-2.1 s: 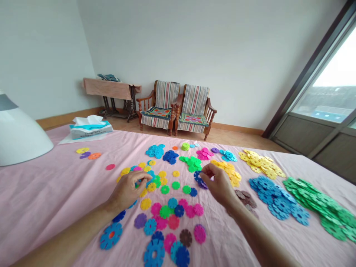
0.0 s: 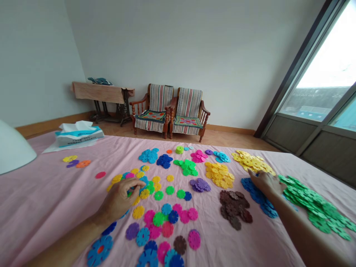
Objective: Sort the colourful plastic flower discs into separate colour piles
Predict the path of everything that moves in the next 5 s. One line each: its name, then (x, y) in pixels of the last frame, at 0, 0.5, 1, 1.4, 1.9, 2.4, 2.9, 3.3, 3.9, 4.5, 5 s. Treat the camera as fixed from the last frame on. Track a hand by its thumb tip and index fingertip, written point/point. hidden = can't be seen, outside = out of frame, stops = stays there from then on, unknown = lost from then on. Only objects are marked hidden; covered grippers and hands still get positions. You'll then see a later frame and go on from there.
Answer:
large blue flower disc: (148, 260) (148, 260) (148, 260) (148, 260) outside (211, 182) hidden hidden hidden hidden hidden
left hand: (140, 186)/(145, 186) (141, 187)/(145, 186) (140, 187)/(146, 188) (135, 183)/(141, 182) (135, 183)/(141, 182) (138, 183)/(142, 182) (138, 183)/(142, 182) (137, 183)/(141, 180) outside/(164, 240) (154, 247)/(164, 241) (106, 263)/(116, 249)
right hand: (248, 171)/(255, 175) (253, 170)/(254, 175) (230, 171)/(233, 171) outside/(150, 243) outside/(142, 262) (213, 180)/(214, 180) (251, 179)/(253, 181) (252, 178)/(253, 180) (229, 174)/(226, 176) (192, 232)/(183, 233) (190, 230)/(184, 234)

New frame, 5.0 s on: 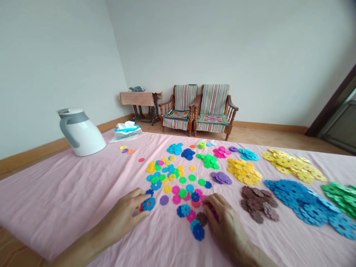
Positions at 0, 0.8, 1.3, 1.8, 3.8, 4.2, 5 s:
large blue flower disc: (149, 204) (193, 186) (208, 193) (213, 185) (258, 154) hidden hidden
left hand: (149, 210)/(155, 205) (194, 187)/(191, 189) (211, 193)/(208, 189) (209, 190)/(207, 192) (197, 188)/(203, 187) (198, 188)/(203, 187) (191, 178)/(197, 176)
right hand: (207, 206)/(202, 208) (213, 201)/(208, 205) (212, 192)/(213, 201) (219, 184)/(215, 196) (264, 154)/(265, 156) (286, 175)/(288, 179) (217, 194)/(213, 197)

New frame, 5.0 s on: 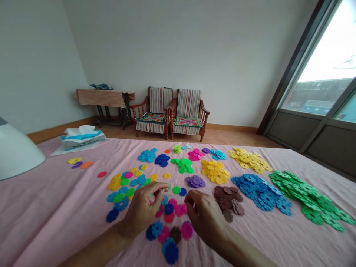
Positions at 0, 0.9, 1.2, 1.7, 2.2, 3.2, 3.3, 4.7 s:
large blue flower disc: (121, 202) (121, 202) (121, 202) (121, 206) (161, 208) (199, 180) (213, 173) hidden
left hand: (163, 191)/(170, 188) (123, 179)/(129, 181) (118, 202)/(119, 197) (115, 209)/(122, 201) (153, 210)/(159, 215) (158, 201)/(166, 193) (158, 203)/(167, 196) (164, 245)/(166, 227)
right hand: (191, 204)/(187, 209) (182, 210)/(178, 211) (182, 209)/(177, 211) (182, 210)/(177, 212) (180, 207)/(177, 210) (205, 180)/(205, 186) (218, 174)/(218, 179) (180, 253)/(173, 240)

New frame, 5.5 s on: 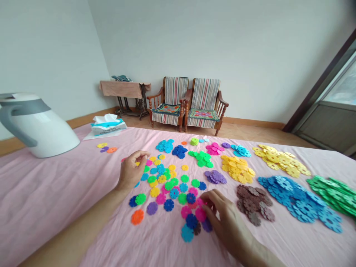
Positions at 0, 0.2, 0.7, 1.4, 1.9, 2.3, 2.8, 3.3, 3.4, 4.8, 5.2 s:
left hand: (147, 156)/(150, 155) (147, 159)/(150, 156) (151, 160)/(152, 164) (158, 168)/(159, 161) (148, 162)/(146, 159) (138, 158)/(130, 159) (146, 159)/(143, 151) (173, 173)/(172, 160) (171, 180)/(173, 166) (154, 168)/(159, 166) (154, 168)/(158, 167)
right hand: (207, 206)/(201, 207) (207, 202)/(203, 206) (206, 201)/(202, 207) (205, 201)/(202, 207) (204, 203)/(202, 208) (205, 204)/(202, 209) (205, 203)/(202, 208) (205, 204)/(202, 209) (205, 203)/(203, 209) (202, 193)/(198, 189) (196, 185)/(196, 186)

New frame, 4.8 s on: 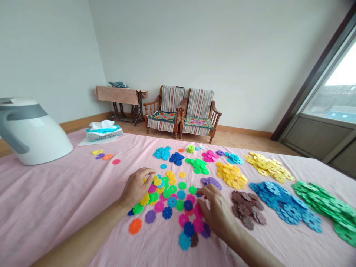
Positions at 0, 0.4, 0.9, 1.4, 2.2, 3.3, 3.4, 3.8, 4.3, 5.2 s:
small green flower disc: (193, 190) (194, 191) (203, 164) hidden hidden hidden hidden hidden hidden hidden
small green flower disc: (182, 185) (182, 185) (182, 185) (182, 185) (199, 167) hidden hidden hidden hidden hidden
small green flower disc: (173, 189) (173, 189) (173, 189) (173, 189) (173, 189) (173, 189) (173, 189) (173, 188) (197, 166) hidden
right hand: (200, 199)/(196, 196) (194, 192)/(194, 193) (204, 163)/(202, 163) (188, 181)/(185, 180) (201, 167)/(201, 167) (176, 194)/(172, 188) (176, 193)/(173, 188) (177, 191)/(172, 186) (197, 167)/(195, 166) (168, 195)/(167, 192)

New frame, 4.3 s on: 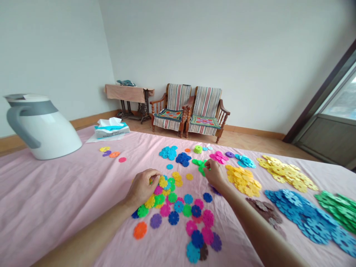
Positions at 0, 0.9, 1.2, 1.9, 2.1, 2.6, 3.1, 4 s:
small green flower disc: (172, 197) (170, 199) (198, 172) hidden hidden hidden hidden hidden
small green flower disc: hidden hidden hidden hidden hidden (174, 195) (193, 176) hidden
left hand: (159, 177)/(164, 177) (159, 177)/(164, 177) (159, 177)/(163, 177) (159, 177)/(163, 177) (164, 183)/(168, 179) (161, 180)/(166, 180) (159, 178)/(164, 178) (165, 186)/(170, 180)
right hand: (205, 169)/(203, 168) (175, 198)/(174, 195) (201, 173)/(199, 173) (201, 173)/(199, 173) (185, 184)/(177, 179) (176, 199)/(172, 195) (197, 178)/(195, 177) (194, 181)/(190, 181)

